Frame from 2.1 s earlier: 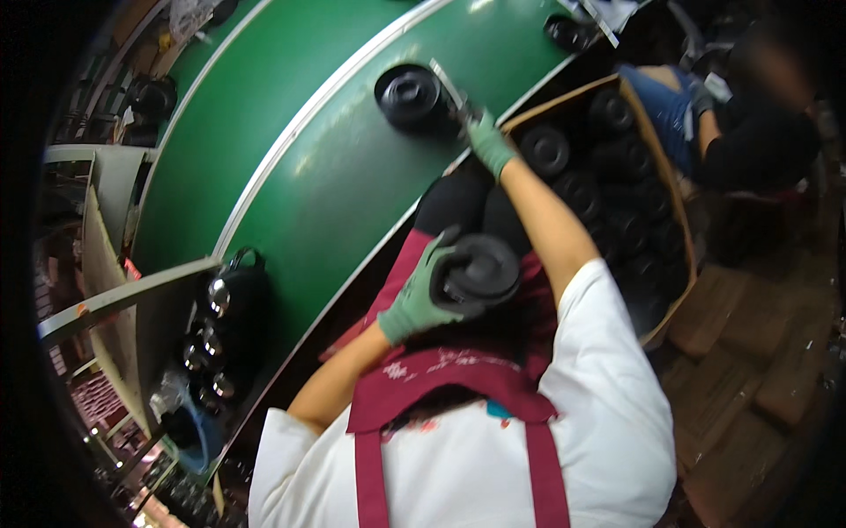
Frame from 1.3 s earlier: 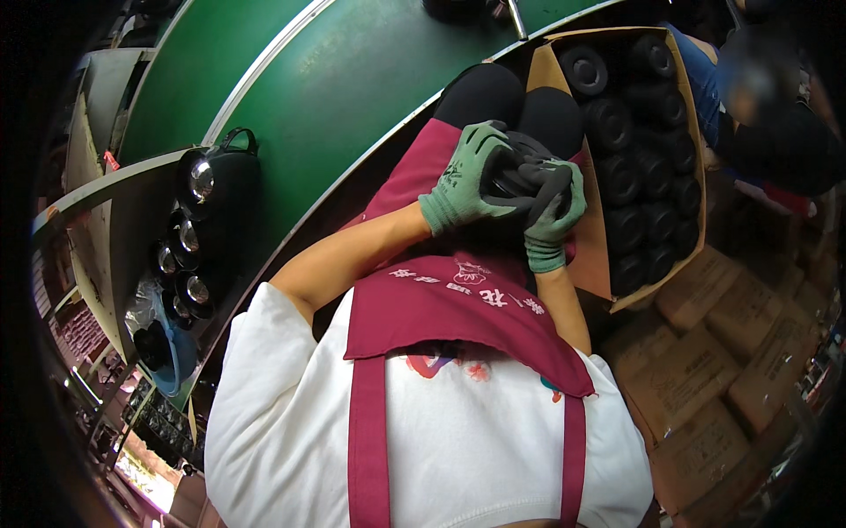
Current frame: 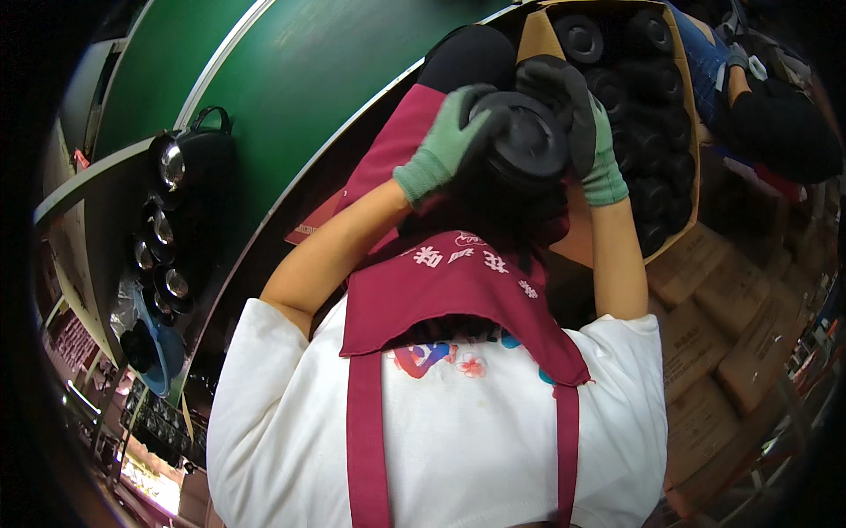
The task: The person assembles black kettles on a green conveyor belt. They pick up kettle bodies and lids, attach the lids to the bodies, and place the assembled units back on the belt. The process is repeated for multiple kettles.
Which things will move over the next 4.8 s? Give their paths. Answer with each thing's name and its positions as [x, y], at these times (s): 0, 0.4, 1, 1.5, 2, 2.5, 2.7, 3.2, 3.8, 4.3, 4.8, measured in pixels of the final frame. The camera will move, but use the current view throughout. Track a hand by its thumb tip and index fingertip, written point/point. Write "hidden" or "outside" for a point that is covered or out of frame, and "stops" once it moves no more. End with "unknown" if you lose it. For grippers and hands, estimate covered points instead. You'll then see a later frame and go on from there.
black kettle: [516, 156] [497, 141] [497, 146] [501, 141] [508, 164] [498, 161] [501, 174] [518, 140] [506, 170] [510, 196] [519, 248]
left hand: [499, 122]/[489, 90] [558, 181]/[572, 149] [554, 211]/[570, 187] [554, 208]/[573, 191] [562, 257]/[589, 246] [574, 255]/[600, 237] [575, 276]/[605, 260] [529, 215]/[569, 185] [512, 186]/[515, 131] [496, 254]/[501, 178] [505, 271]/[508, 189]
right hand: [559, 84]/[530, 78] [503, 82]/[469, 84] [524, 92]/[488, 109] [521, 106]/[488, 111] [541, 117]/[503, 129] [524, 98]/[505, 127] [535, 114]/[512, 136] [557, 104]/[529, 113] [531, 160]/[528, 147] [574, 176]/[552, 131] [563, 234]/[539, 190]

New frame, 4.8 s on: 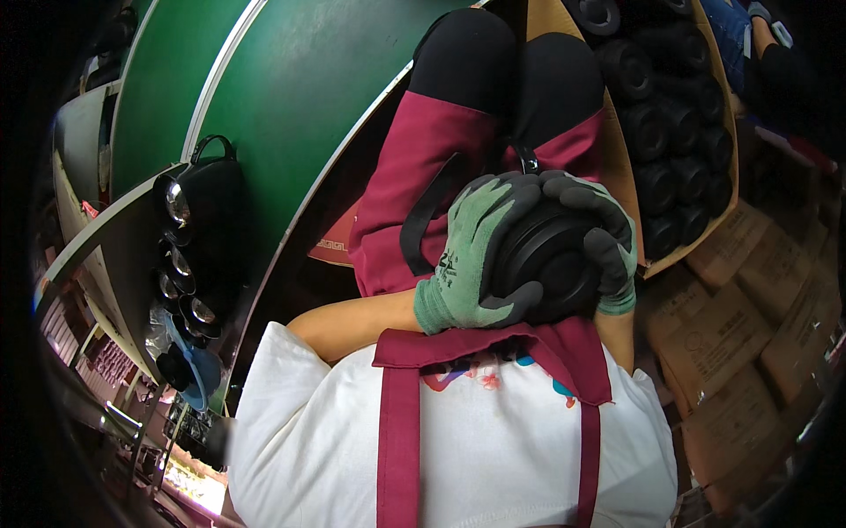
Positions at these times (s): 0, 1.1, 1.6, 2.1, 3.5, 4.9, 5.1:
black kettle: [542, 261] [512, 156] [544, 154] [507, 146] [526, 180] hidden hidden
black kettle: [201, 198] [201, 198] [201, 198] [201, 198] [201, 198] [199, 184] [221, 131]
left hand: [528, 285]/[524, 194] [513, 196]/[507, 149] [545, 179]/[568, 137] [560, 244]/[578, 223] [523, 212]/[535, 138] [228, 214]/[211, 206] [234, 202]/[229, 187]
right hand: [592, 243]/[562, 189] [535, 87]/[502, 97] [486, 80]/[452, 97] [519, 110]/[490, 122] [569, 135]/[538, 110] unknown

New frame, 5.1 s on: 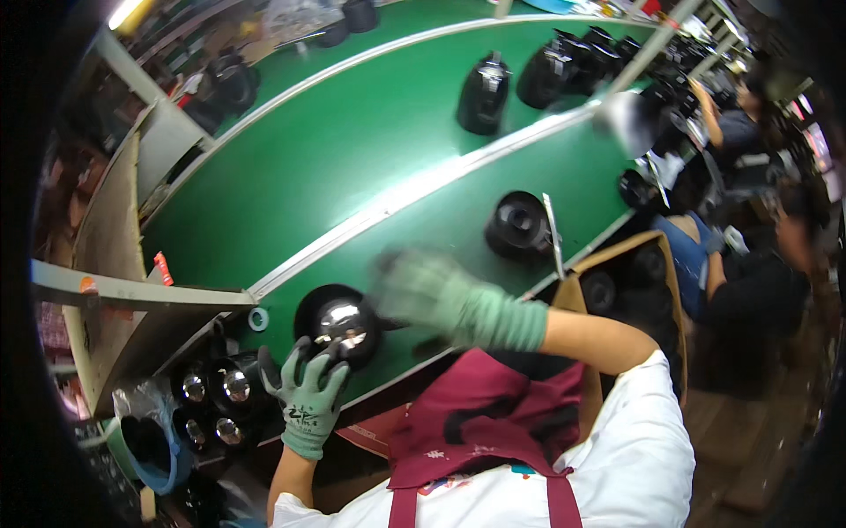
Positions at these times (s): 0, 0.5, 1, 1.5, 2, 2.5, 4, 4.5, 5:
black kettle: [338, 326] [511, 368] [503, 420] [402, 359] [366, 366] [390, 381] [475, 407] [481, 406] [481, 412]
round black kettle base lid: [521, 218] [521, 218] [521, 218] [515, 216] [442, 296] [460, 306] [557, 398] [563, 399] [562, 414]
left hand: [334, 383]/[340, 374] [439, 389]/[452, 360] [450, 413]/[459, 380] [418, 382]/[426, 351] [394, 406]/[383, 373] [383, 410]/[374, 390] [404, 406]/[412, 383] [397, 386]/[418, 380] [424, 407]/[440, 399]
right hand: [411, 326]/[382, 284] [546, 420]/[576, 395] [566, 435]/[575, 401] [517, 239]/[520, 225] [461, 281]/[466, 258] [461, 336]/[464, 267] [573, 406]/[553, 363] [577, 397]/[557, 357] [562, 451]/[569, 381]

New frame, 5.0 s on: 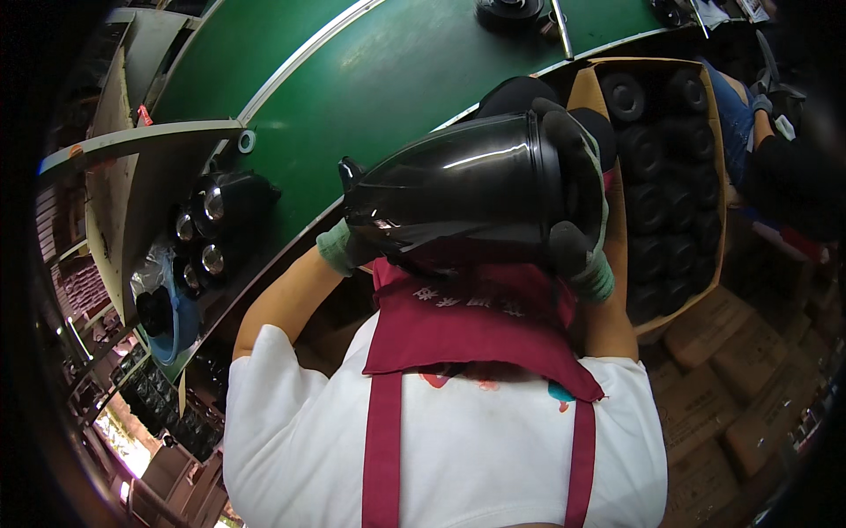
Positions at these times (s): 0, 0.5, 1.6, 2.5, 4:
black kettle: [452, 193] [460, 199] [464, 199] [468, 208] [486, 191]
round black kettle base lid: [549, 185] [569, 189] [575, 190] [570, 206] [602, 192]
left hand: [399, 201]/[423, 196] [386, 189]/[411, 182] [392, 192]/[412, 180] [406, 189]/[424, 175] [405, 174]/[427, 161]
right hand: [541, 241]/[553, 123] [581, 195]/[572, 119] [580, 199]/[580, 123] [598, 222]/[622, 141] [551, 219]/[578, 148]

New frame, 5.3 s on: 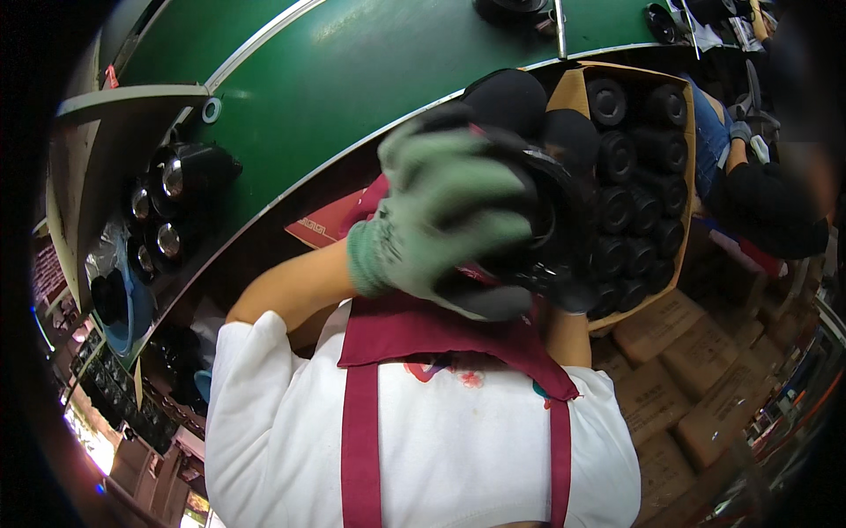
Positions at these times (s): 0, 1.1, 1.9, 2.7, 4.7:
black kettle: [522, 211] [556, 198] [525, 186] [515, 194] [522, 196]
round black kettle base lid: hidden [590, 172] [534, 171] [520, 175] [523, 174]
metal T-handle wrench: [556, 26] [556, 26] [561, 46] [531, 144] [525, 159]
left hand: [501, 275]/[503, 206] [503, 169]/[495, 123] [515, 212]/[526, 155] [527, 136]/[539, 116] [530, 86]/[529, 41]
right hand: [557, 214]/[591, 170] [561, 230]/[603, 191] [567, 40]/[571, 38] [568, 163]/[570, 124] [563, 115]/[579, 87]

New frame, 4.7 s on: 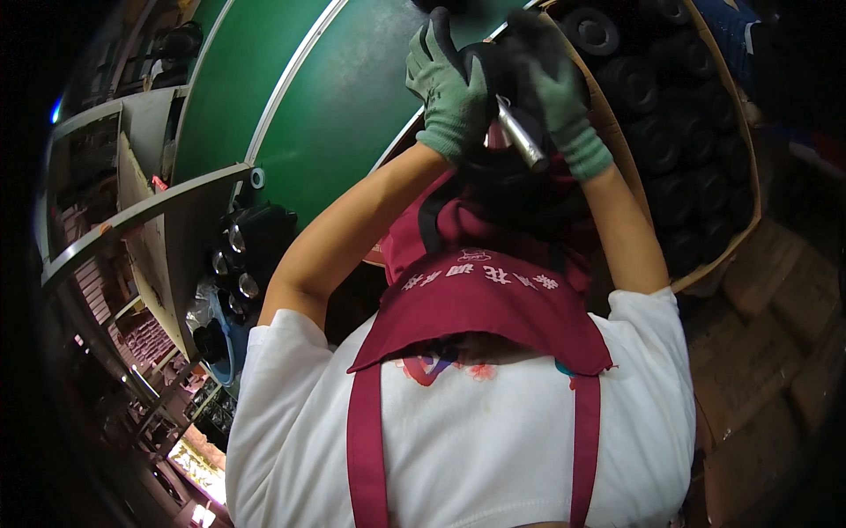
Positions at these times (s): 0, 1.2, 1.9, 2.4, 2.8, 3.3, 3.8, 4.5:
black kettle: [513, 165] [478, 171] [484, 186] [492, 178] [511, 156] [516, 165] [361, 101] outside
black kettle: [258, 234] [258, 234] [258, 234] [258, 234] [258, 234] [258, 234] [258, 234] [262, 206]
round black kettle base lid: [505, 143] [471, 153] [479, 169] [492, 162] [515, 141] [519, 150] [294, 86] hidden
metal T-handle wrench: [510, 127] [439, 98] [475, 136] [503, 136] [512, 74] [518, 14] outside outside
left hand: [474, 57]/[449, 17] [472, 137]/[452, 130] [442, 138]/[472, 111] [480, 125]/[515, 98] [517, 210]/[509, 129] [531, 188]/[514, 132] [289, 114]/[315, 97] [283, 215]/[266, 210]
right hand: [510, 68]/[507, 32] [408, 80]/[416, 82] [494, 120]/[521, 120] [532, 151]/[548, 129] outside [545, 129]/[530, 120] [411, 117]/[399, 69] outside

